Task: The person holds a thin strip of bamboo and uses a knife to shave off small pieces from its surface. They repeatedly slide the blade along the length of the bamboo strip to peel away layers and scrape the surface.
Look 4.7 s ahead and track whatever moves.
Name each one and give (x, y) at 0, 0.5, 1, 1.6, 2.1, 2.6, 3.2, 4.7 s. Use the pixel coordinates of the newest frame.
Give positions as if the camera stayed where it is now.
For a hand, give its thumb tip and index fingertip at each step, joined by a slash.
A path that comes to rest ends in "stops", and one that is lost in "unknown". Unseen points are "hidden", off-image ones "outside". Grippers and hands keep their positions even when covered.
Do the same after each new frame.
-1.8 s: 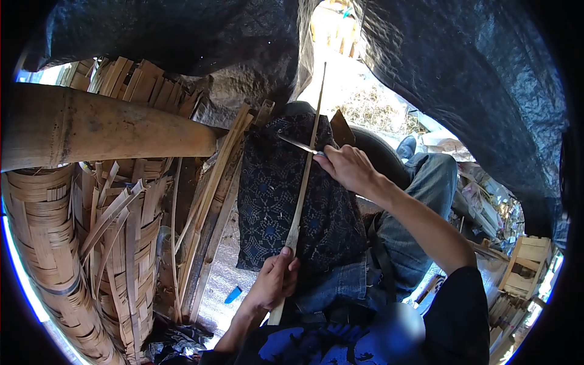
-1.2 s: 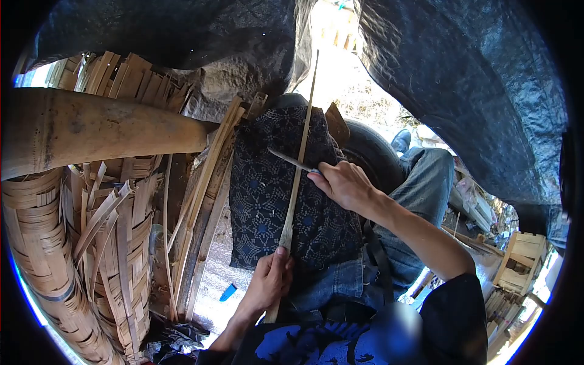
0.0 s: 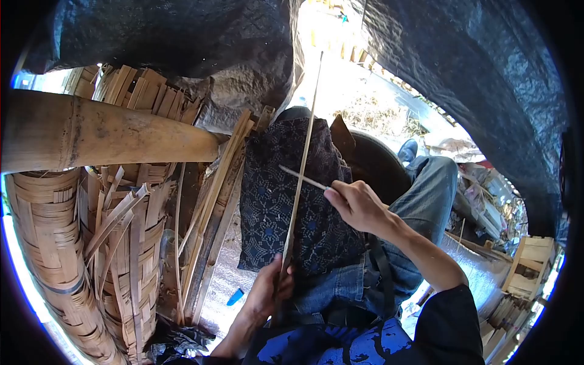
thin bamboo strip: (298, 190) (305, 196) (303, 196) (300, 191) (295, 183) (305, 202) (298, 216) (302, 190)
small knife: (311, 182) (312, 194) (315, 154) hidden hidden (311, 176) (309, 144) (308, 192)
left hand: (278, 255)/(291, 272) (294, 256)/(301, 269) (292, 264)/(297, 271) (284, 274)/(291, 281) (280, 238)/(292, 262) (284, 252)/(281, 274) (272, 288)/(266, 309) (293, 224)/(291, 248)
right hand: (326, 193)/(339, 200) (323, 204)/(342, 207) (326, 167)/(341, 175) (320, 98)/(332, 112) (346, 161)/(353, 176) (321, 184)/(337, 192) (319, 152)/(334, 164) (319, 200)/(335, 201)

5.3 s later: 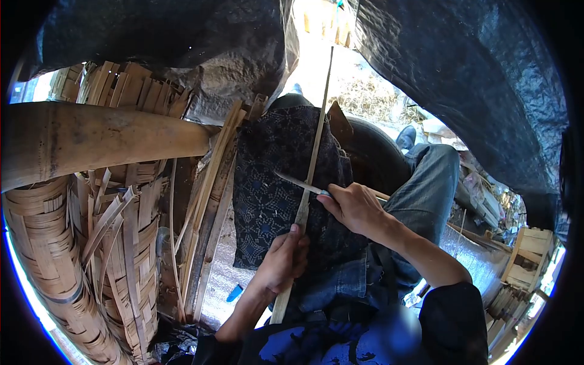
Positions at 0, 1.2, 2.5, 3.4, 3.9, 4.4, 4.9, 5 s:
thin bamboo strip: (308, 185) (299, 187) (294, 194) (298, 183) (298, 185) (296, 187) (302, 180) (296, 182)
small knife: (307, 186) (306, 167) (314, 106) (304, 164) (305, 130) (314, 134) (327, 139) (315, 157)
left hand: (295, 223)/(301, 247) (281, 229)/(281, 248) (271, 279)/(268, 304) (288, 204)/(297, 217) (287, 206)/(295, 220) (280, 239)/(290, 257) (289, 222)/(302, 227) (285, 220)/(296, 223)
right hand: (319, 197)/(338, 201) (317, 177)/(333, 183) (325, 116)/(340, 131) (319, 174)/(338, 182) (318, 140)/(334, 152) (330, 84)/(332, 82) (347, 153)/(355, 172) (334, 169)/(345, 180)

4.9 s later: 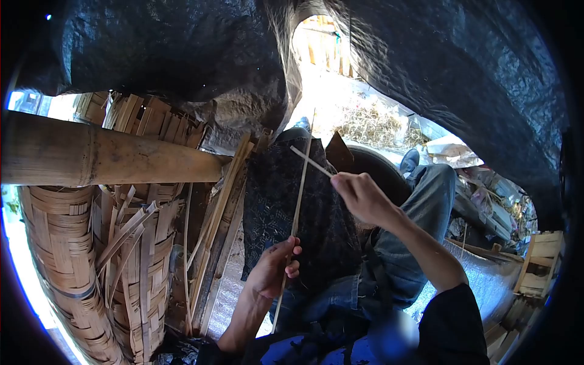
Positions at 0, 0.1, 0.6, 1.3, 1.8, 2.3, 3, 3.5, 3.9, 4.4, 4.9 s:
thin bamboo strip: (298, 203) (293, 205) (301, 205) (299, 202) (303, 207) (296, 203) (296, 203) (295, 210) (306, 200) (319, 219) (318, 215)
small knife: (318, 166) (309, 183) (307, 198) (304, 172) (310, 201) (302, 198) (303, 158) (305, 175) (306, 191) (327, 198) (322, 150)
left hand: (286, 238)/(299, 244) (283, 236)/(294, 240) (296, 235)/(302, 239) (292, 241)/(298, 253) (299, 241)/(295, 255) (288, 238)/(291, 254) (286, 244)/(289, 258) (277, 268)/(284, 282) (299, 245)/(288, 252) (312, 254)/(304, 260) (310, 258)/(300, 263)
right hand: (334, 178)/(345, 194) (324, 192)/(336, 202) (319, 205)/(336, 214) (318, 184)/(323, 191) (321, 209)/(336, 222) (314, 206)/(331, 214) (313, 168)/(329, 183) (325, 115)/(328, 112) (321, 198)/(339, 212) (333, 210)/(350, 220) (330, 158)/(342, 180)

